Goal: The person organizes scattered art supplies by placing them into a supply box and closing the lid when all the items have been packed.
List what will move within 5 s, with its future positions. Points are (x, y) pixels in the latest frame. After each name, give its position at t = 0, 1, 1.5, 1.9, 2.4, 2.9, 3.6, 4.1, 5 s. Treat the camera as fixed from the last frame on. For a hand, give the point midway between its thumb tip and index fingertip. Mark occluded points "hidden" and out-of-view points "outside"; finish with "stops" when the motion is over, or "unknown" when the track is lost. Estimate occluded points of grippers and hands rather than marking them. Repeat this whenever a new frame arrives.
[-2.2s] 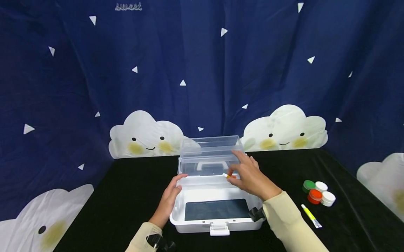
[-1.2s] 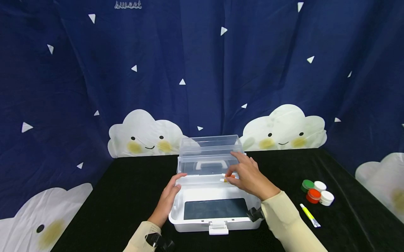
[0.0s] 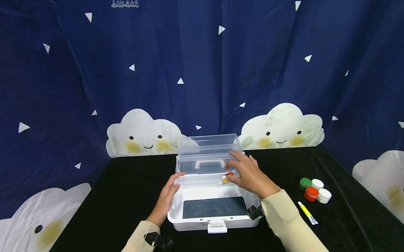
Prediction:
right hand: (228, 175) (230, 165) (240, 159) (260, 164) (280, 178) (295, 192) (304, 205) (305, 205) (308, 209)

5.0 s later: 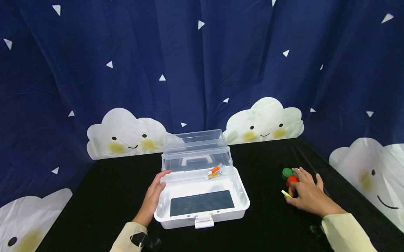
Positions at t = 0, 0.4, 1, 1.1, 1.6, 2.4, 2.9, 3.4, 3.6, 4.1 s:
yellow paint tube: (288, 196) (286, 193) (270, 179) (266, 176) (247, 163) (217, 161) (208, 163) (207, 165) stops
right hand: (290, 197) (287, 194) (271, 181) unknown

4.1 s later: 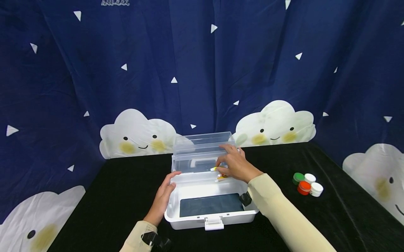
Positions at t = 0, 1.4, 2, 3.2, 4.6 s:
right hand: (219, 169) (245, 162) (262, 165) (316, 177) (318, 186)

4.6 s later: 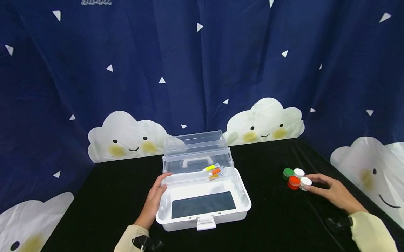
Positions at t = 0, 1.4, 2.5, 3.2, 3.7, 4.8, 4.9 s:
white paint jar: (306, 183) (306, 184) (304, 170) (269, 149) (246, 143) (222, 144) (221, 145)
right hand: (307, 181) (306, 182) (306, 168) (271, 148) (248, 142) (223, 144) (223, 145)

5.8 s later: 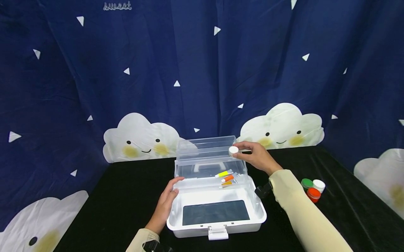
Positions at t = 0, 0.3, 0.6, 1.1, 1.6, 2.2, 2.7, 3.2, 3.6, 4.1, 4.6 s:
right hand: (235, 151) (235, 152) (235, 152) (235, 152) (238, 151) (255, 154) (286, 160) (307, 160) (319, 165) (326, 169) (325, 175)

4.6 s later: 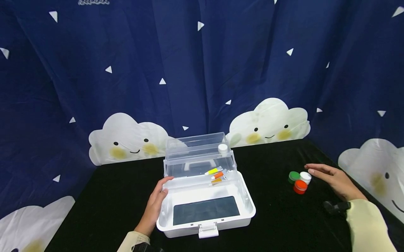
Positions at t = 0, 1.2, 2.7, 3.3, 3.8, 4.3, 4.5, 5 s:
white paint jar: (306, 178) (306, 176) (305, 176) (305, 171) (305, 164) (299, 159) (295, 158) (279, 152)
right hand: (311, 168) (305, 173) (305, 173) (306, 168) (306, 163) (300, 157) (295, 156) (280, 150)

